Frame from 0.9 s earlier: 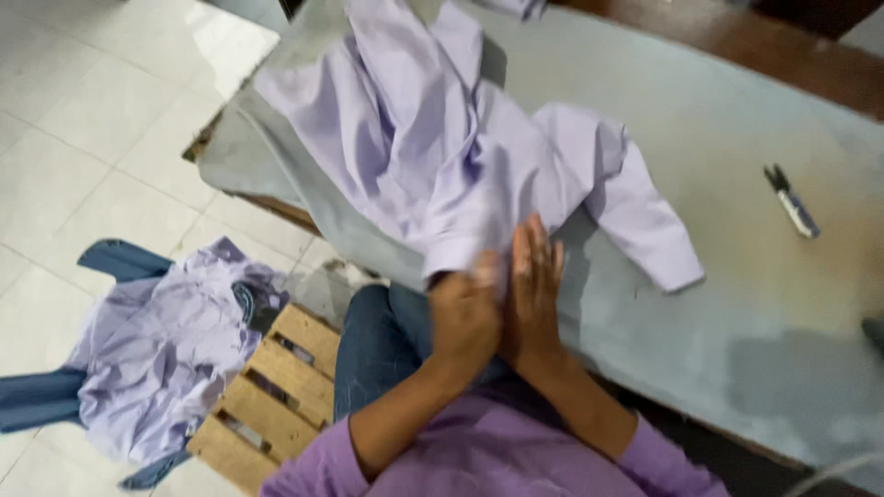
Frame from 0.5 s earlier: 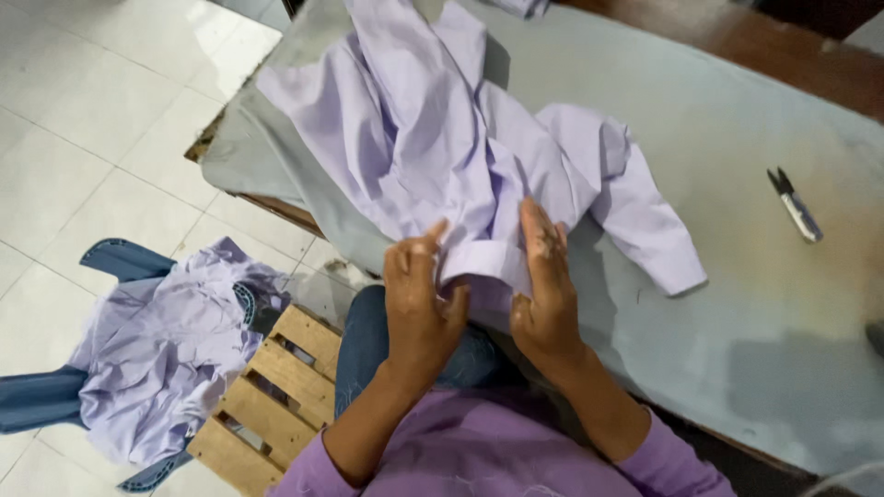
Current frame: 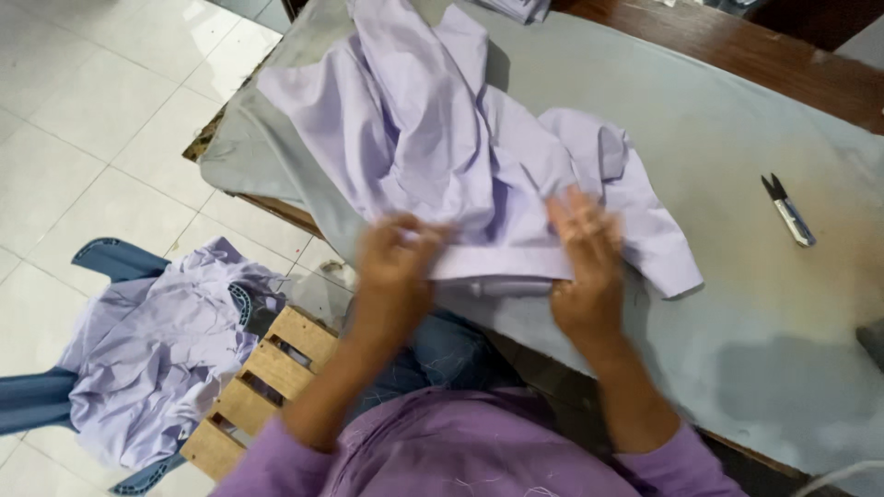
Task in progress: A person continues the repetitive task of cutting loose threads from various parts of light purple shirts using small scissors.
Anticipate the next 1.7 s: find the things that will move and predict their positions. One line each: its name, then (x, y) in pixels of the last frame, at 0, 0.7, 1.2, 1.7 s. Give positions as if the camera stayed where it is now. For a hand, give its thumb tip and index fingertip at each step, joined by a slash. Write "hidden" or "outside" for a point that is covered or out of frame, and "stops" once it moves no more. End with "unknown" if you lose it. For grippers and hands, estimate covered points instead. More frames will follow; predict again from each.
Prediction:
light purple long-sleeved shirt: (470, 166) (469, 127) (459, 40) (383, 123)
left hand: (453, 256)/(465, 240) (448, 185)/(456, 150) unknown
right hand: (541, 252)/(525, 214) (588, 161)/(577, 155) (738, 12)/outside (858, 122)/(841, 127)

